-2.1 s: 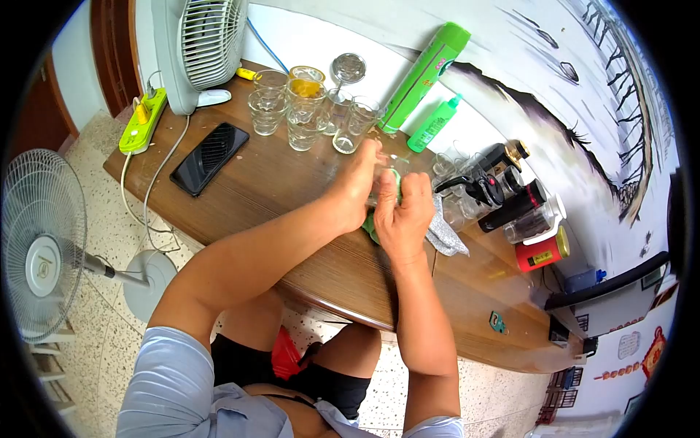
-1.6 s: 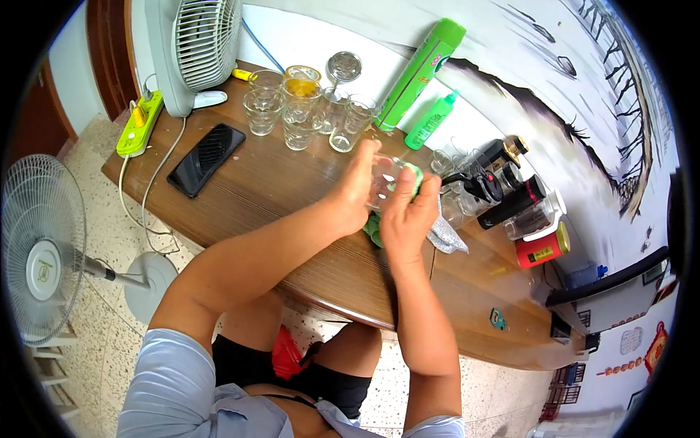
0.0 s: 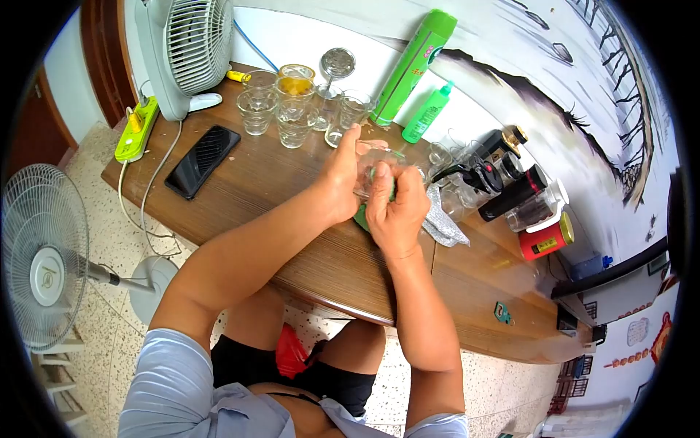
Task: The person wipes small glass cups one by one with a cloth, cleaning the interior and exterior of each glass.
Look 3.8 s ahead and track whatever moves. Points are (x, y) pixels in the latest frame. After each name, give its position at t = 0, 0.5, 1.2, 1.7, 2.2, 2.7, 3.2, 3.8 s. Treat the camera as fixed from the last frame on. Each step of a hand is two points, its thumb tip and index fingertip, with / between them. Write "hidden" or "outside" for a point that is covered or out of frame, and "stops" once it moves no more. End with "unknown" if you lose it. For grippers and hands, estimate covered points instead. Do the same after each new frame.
small clear glass cup: (377, 173) (392, 185) (371, 157) (384, 176) (391, 179) (379, 162) (365, 145) (364, 163)
light green cloth: (365, 212) (384, 223) (364, 181) (378, 216) (391, 218) (389, 212) (372, 196) (359, 209)
left hand: (355, 128)/(383, 147) (382, 131)/(392, 163) (361, 122)/(368, 140) (379, 138)/(378, 155) (384, 135)/(392, 157) (368, 118)/(382, 139) (347, 109)/(363, 125) (358, 123)/(380, 141)
right hand: (381, 167)/(388, 177) (434, 159)/(424, 177) (350, 172)/(370, 180) (401, 157)/(407, 174) (439, 154)/(425, 172) (424, 152)/(402, 168) (386, 191)/(391, 174) (379, 194)/(373, 139)

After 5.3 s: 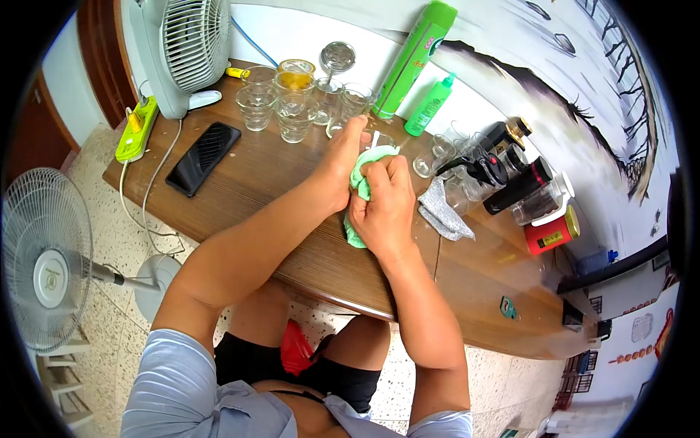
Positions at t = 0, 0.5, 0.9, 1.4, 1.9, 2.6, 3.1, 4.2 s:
small clear glass cup: (375, 148) (379, 162) (389, 175) (376, 154) (392, 182) (389, 180) (377, 178) (385, 173)
light green cloth: (361, 184) (377, 205) (386, 208) (373, 189) (395, 206) (398, 205) (382, 195) (391, 205)
left hand: (361, 118)/(373, 138) (372, 123)/(381, 142) (390, 135)/(399, 156) (360, 118)/(377, 137) (385, 131)/(394, 157) (400, 134)/(395, 157) (396, 128)/(402, 154) (381, 129)/(389, 147)
right hand: (364, 187)/(365, 173) (401, 178)/(403, 167) (419, 176)/(420, 163) (381, 185)/(384, 171) (429, 175)/(429, 165) (426, 171)/(424, 165) (393, 179)/(398, 167) (416, 173)/(412, 165)

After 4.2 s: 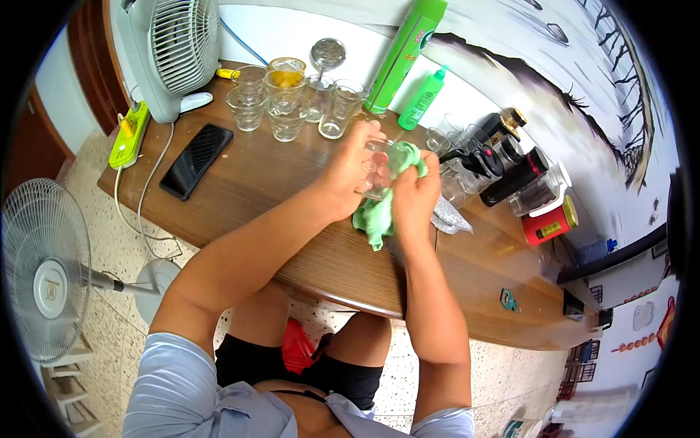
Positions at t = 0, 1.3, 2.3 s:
left hand: (372, 124)/(382, 142) (394, 128)/(395, 153) (389, 130)/(393, 155)
right hand: (410, 167)/(406, 159) (417, 169)/(420, 158) (429, 164)/(425, 157)

